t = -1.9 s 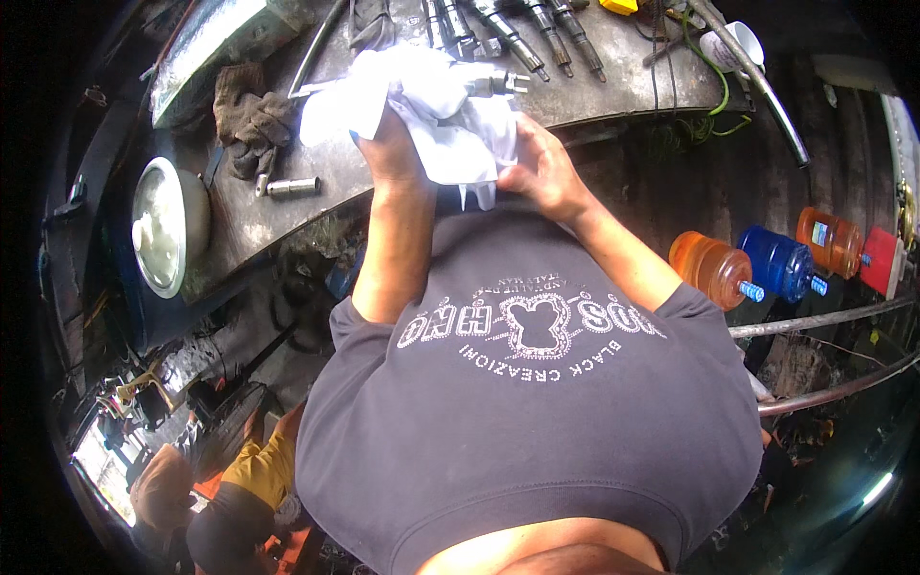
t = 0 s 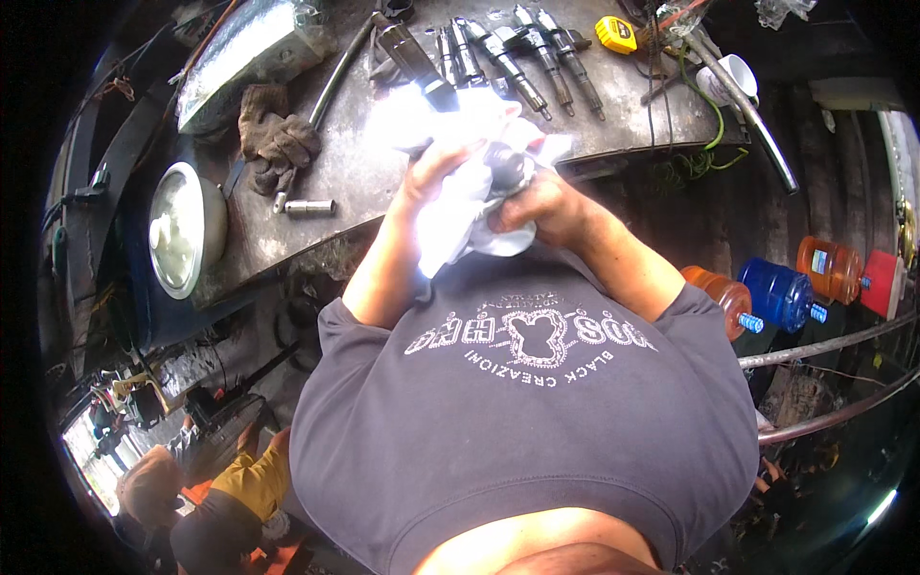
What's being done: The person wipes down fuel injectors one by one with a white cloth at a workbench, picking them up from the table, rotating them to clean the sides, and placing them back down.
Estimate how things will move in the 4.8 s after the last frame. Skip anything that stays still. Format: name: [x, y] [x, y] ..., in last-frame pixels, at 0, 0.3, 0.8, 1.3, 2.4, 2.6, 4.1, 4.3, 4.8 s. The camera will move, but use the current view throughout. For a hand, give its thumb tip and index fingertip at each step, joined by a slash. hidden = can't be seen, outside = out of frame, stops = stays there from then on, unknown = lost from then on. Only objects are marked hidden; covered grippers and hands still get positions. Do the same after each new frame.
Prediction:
white cloth: [457, 172] [463, 161] [472, 157] [450, 180] [469, 147] [464, 160] [523, 163] [493, 141] [422, 105]
dark metal fuel injector: [454, 112] [464, 114] [455, 114] [468, 129] [481, 95] [454, 80] [546, 48] [529, 21] [447, 18]
left hand: [463, 152]/[494, 122] [482, 130]/[491, 113] [488, 142]/[489, 122] [492, 155]/[503, 137] [489, 120]/[482, 107] [490, 112]/[498, 95] [418, 212]/[451, 164] [391, 216]/[409, 154] [335, 125]/[304, 116]
right hand: [505, 224]/[462, 174] [491, 197]/[480, 144] [516, 108]/[521, 62] [506, 128]/[468, 90] [514, 71]/[501, 49] [501, 87]/[494, 43] [569, 148]/[551, 93] [557, 125]/[532, 70] [472, 107]/[457, 84]

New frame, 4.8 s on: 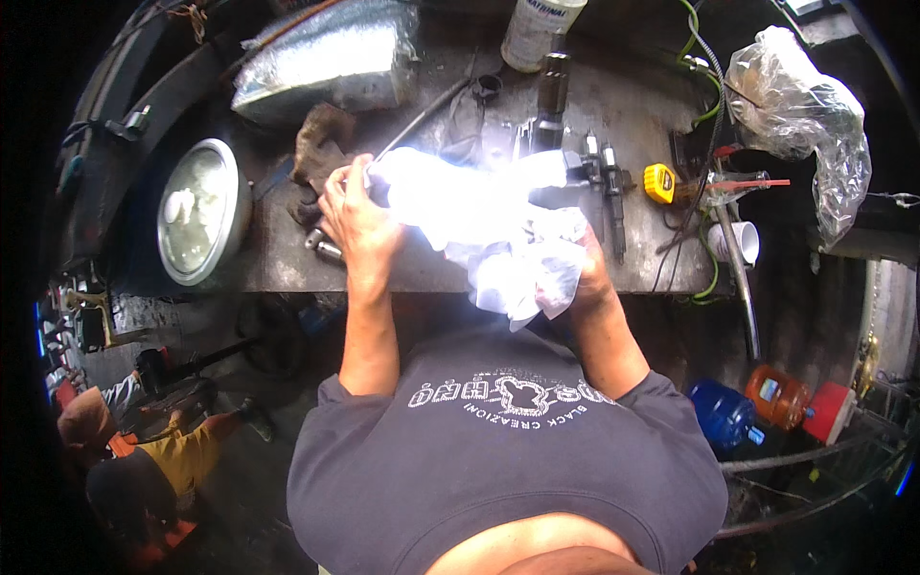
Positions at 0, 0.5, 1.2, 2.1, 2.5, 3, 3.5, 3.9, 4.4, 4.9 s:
white cloth: [489, 218] [534, 249] [555, 283] [504, 228] [517, 264] [523, 215] [535, 222] [492, 202] [508, 223] [541, 247]
dark metal fuel injector: [546, 151] [613, 172] [624, 236] [592, 200] [552, 232] [555, 234] [572, 239] [566, 234] [559, 235] [588, 241]
left hand: [395, 191]/[368, 166] [501, 259]/[498, 229] [506, 256]/[489, 200] [418, 169]/[462, 142] [477, 169]/[507, 174] [476, 119]/[513, 149] [538, 138]/[565, 140] [376, 231]/[504, 97] [509, 210]/[519, 118] [508, 232]/[511, 179]
right hand: [537, 249]/[530, 220] [602, 274]/[584, 235] [621, 332]/[599, 274] [577, 297]/[551, 246] [548, 306]/[526, 258] [541, 274]/[551, 246] [542, 268]/[559, 235] [563, 292]/[608, 257] [571, 279]/[591, 258] [619, 267]/[631, 241]

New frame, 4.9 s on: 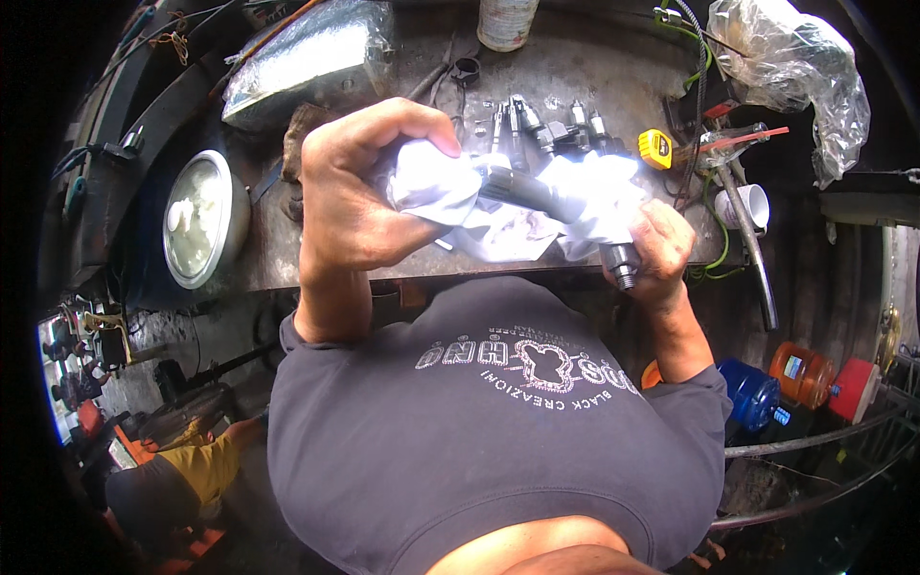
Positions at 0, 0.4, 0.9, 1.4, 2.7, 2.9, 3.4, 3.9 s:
white cloth: [510, 213] [510, 204] [424, 183] [455, 189] [485, 190] [507, 197] [531, 202] [476, 192]
dark metal fuel injector: [561, 201] [562, 225] [584, 201] [563, 201] [566, 190] [569, 191] [569, 187] [532, 198]
left hand: [461, 195]/[454, 140] [464, 142]/[471, 114] [317, 182]/[384, 99] [378, 208]/[443, 125] [416, 152]/[436, 117] [460, 174]/[466, 132] [458, 171]/[473, 154] [450, 119]/[417, 84]
right hand: [609, 233]/[616, 202] [599, 245]/[597, 236] [595, 244]/[621, 212] [591, 245]/[606, 217] [612, 232]/[623, 210] [612, 232]/[622, 209] [628, 230]/[636, 207] [580, 272]/[567, 242]

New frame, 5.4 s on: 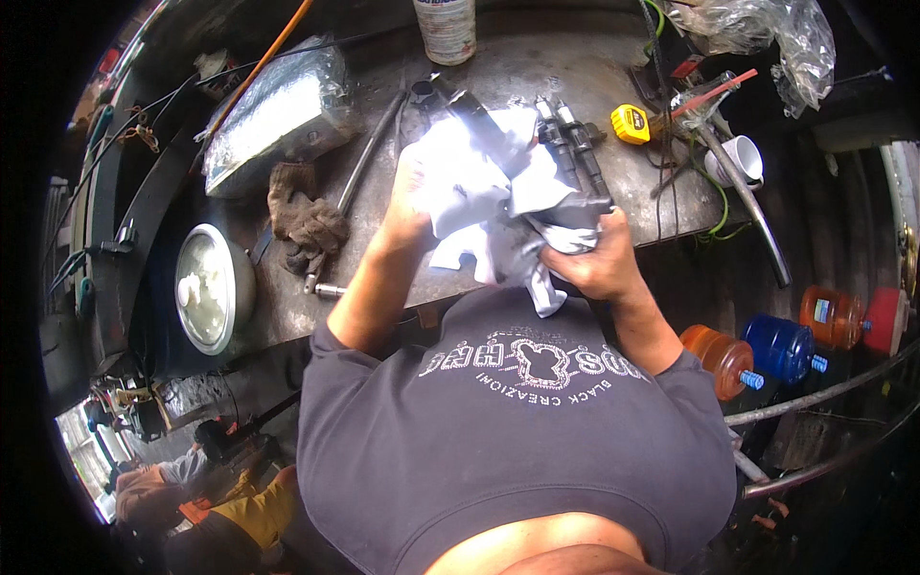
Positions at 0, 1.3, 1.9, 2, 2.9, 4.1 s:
white cloth: [489, 194] [498, 202] [524, 190] [516, 171] [527, 186] [528, 183]
dark metal fuel injector: [510, 165] [502, 179] [498, 184] [485, 169] [495, 149] [546, 112]
left hand: [470, 189]/[494, 142] [495, 151]/[521, 143] [485, 192]/[554, 137] [478, 174]/[544, 130] [546, 184]/[558, 157] [510, 169]/[537, 158]
right hand: [544, 249]/[543, 215] [525, 250]/[517, 230] [536, 258]/[546, 230] [536, 239]/[547, 214] [549, 216]/[566, 200] [546, 211]/[547, 180]

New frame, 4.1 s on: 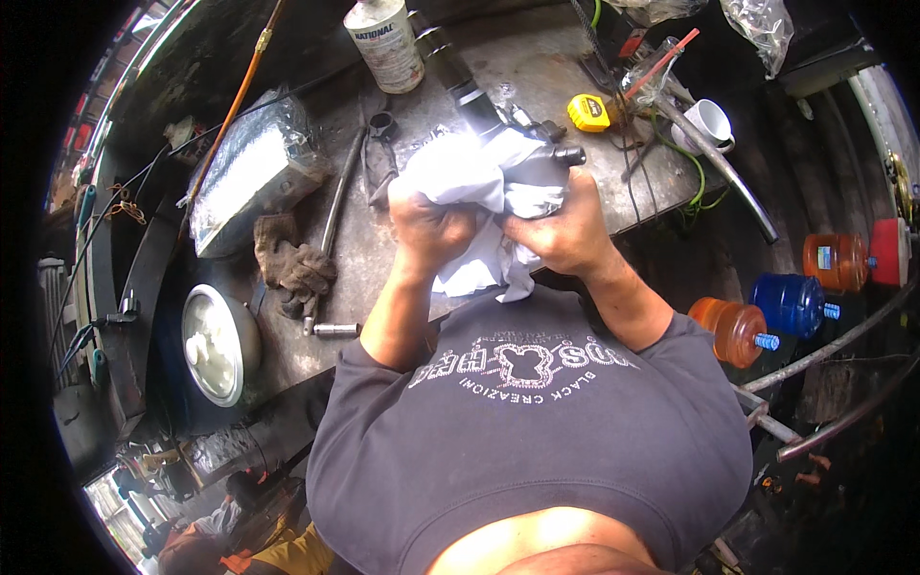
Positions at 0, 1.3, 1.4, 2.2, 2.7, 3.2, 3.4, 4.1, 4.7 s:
white cloth: [482, 194] [448, 214] [445, 214] [476, 191] [473, 189] [494, 178] [498, 190] [483, 230] [479, 214]
dark metal fuel injector: [484, 122] [484, 226] [506, 207] [427, 149] [390, 139] [403, 145] [410, 162] [487, 210] [449, 132]
left hand: [463, 184]/[484, 169] [345, 78]/[352, 60] [384, 98]/[391, 82] [460, 167]/[478, 148] [412, 155]/[432, 128] [447, 171]/[449, 137] [465, 183]/[460, 155] [498, 217]/[495, 183] [459, 168]/[480, 161]
right hand: [504, 218]/[499, 187] [550, 285]/[541, 243] [561, 273]/[569, 240] [479, 221]/[496, 155] [507, 208]/[489, 184] [545, 147]/[540, 139] [567, 130]/[558, 128] [512, 169]/[510, 186] [499, 157]/[510, 172]

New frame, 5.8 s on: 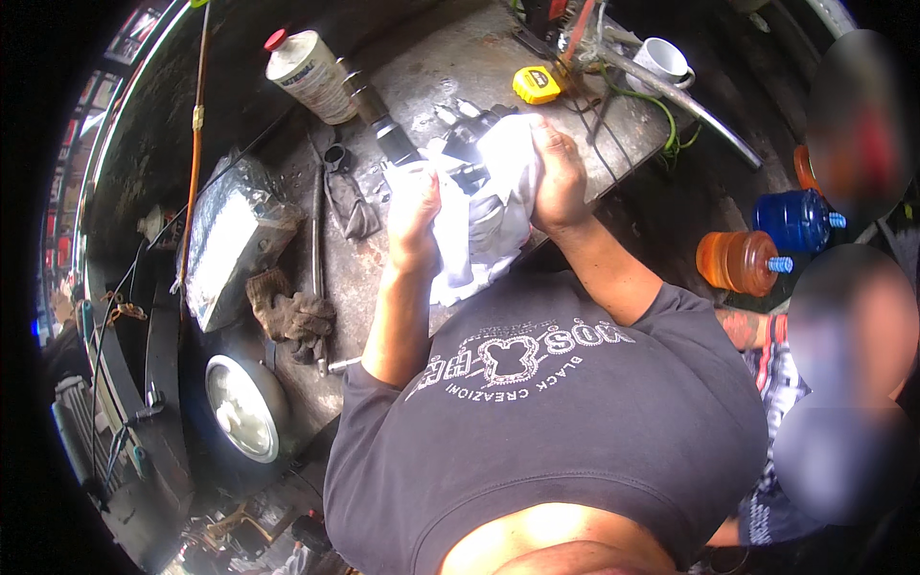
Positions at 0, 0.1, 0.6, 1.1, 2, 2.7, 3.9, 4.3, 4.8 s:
white cloth: [482, 208] [478, 212] [460, 256] [417, 243] [407, 246] [407, 261] [423, 251] [443, 256] [466, 267]
dark metal fuel injector: [407, 158] [405, 169] [382, 237] [285, 264] [323, 281] [342, 286] [340, 290] [376, 291] [510, 233]
left hand: [428, 182]/[446, 174] [428, 190]/[444, 183] [411, 246]/[405, 225] [305, 253]/[313, 236] [356, 277]/[345, 275] [371, 279]/[368, 280] [372, 278]/[366, 281] [406, 275]/[397, 268] [505, 266]/[491, 256]
right hand: [538, 124]/[501, 137] [523, 141]/[498, 166] [467, 235]/[463, 236] [565, 275]/[573, 247] [625, 353]/[623, 354] [642, 359]/[641, 359] [626, 316]/[627, 316] [595, 258]/[595, 251] [500, 202]/[514, 168]

